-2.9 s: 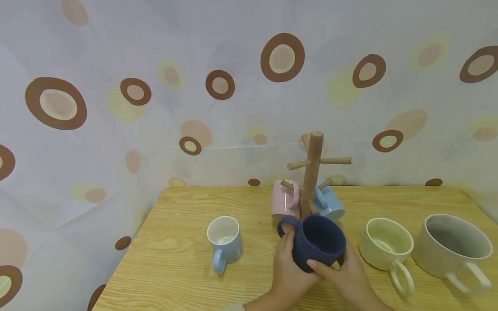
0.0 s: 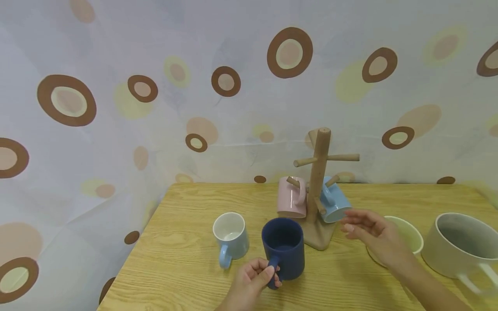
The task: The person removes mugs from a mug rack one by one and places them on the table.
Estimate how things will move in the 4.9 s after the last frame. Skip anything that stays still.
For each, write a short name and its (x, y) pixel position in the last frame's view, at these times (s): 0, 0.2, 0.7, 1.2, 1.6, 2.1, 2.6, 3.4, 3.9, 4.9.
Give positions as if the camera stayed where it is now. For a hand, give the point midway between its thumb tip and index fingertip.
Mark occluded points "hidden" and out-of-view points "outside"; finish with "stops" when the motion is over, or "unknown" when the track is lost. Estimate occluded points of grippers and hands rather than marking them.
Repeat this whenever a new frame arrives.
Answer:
navy blue mug: (283, 248) (275, 244) (269, 236) stops
left hand: (282, 266) (277, 260) (273, 248) (275, 246) (275, 246) (275, 245) (275, 244) (277, 245) (276, 249) (271, 247)
right hand: (346, 218) (363, 197) (372, 148) (357, 154) stops

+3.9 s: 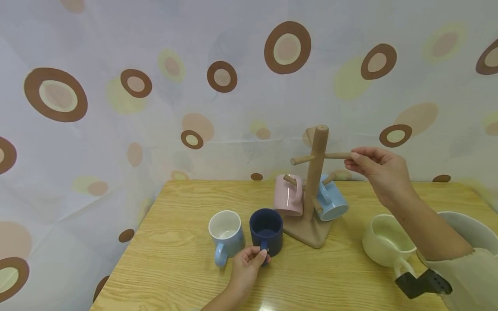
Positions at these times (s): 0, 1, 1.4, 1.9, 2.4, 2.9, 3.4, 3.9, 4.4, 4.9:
left hand: (273, 247) (267, 246) (267, 236) (289, 226) (311, 213) (324, 205) stops
right hand: (351, 154) (351, 154) (352, 154) (352, 155) (352, 154) (353, 155) (354, 155) (357, 156) (356, 157) (361, 165)

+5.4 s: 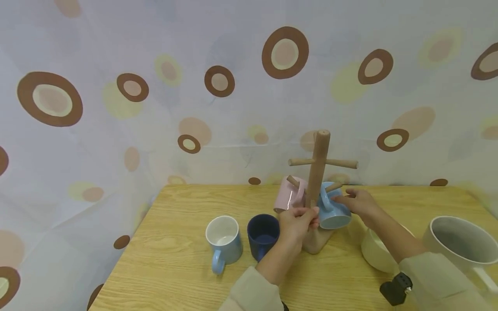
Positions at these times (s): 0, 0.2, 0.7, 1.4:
right hand: (342, 192) (340, 196) (336, 201) unknown

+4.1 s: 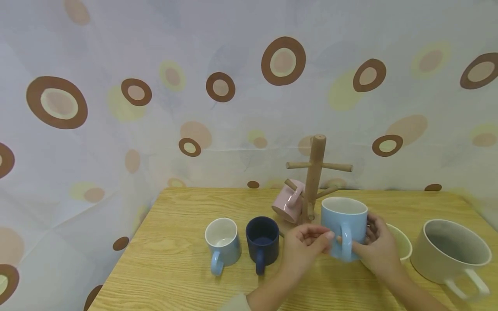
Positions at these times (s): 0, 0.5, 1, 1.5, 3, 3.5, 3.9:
light blue mug: (343, 226) (336, 230) (338, 236) (338, 241) (340, 244) stops
left hand: (332, 230) (341, 240) (348, 247) (348, 258) (352, 259) stops
right hand: (354, 220) (347, 226) (350, 235) (351, 240) (344, 164) stops

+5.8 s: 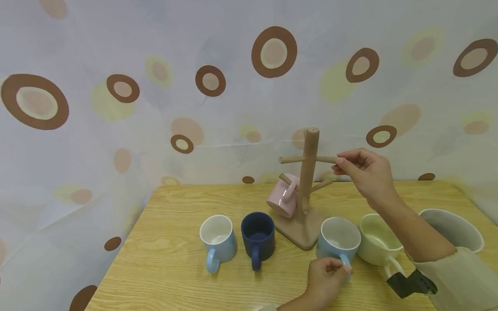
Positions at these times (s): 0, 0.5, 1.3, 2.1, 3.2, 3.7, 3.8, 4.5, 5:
left hand: (351, 264) (352, 266) (324, 246) (290, 184) (290, 155) (294, 156) (294, 156) (300, 157) (305, 159)
right hand: (338, 159) (339, 158) (338, 158) (338, 158) (338, 158) (340, 154) (340, 154) (340, 147) (341, 142)

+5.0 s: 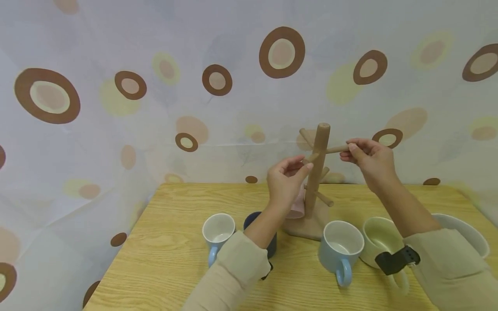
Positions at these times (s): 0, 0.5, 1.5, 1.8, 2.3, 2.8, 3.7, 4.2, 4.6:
pink mug: (296, 202) (296, 202) (292, 198) (292, 198) (292, 198) (291, 198) (292, 197) (283, 192) (278, 191)
left hand: (310, 161) (281, 172) (288, 190) (292, 192) (296, 190) (295, 191) (293, 191) (286, 187) (280, 186)

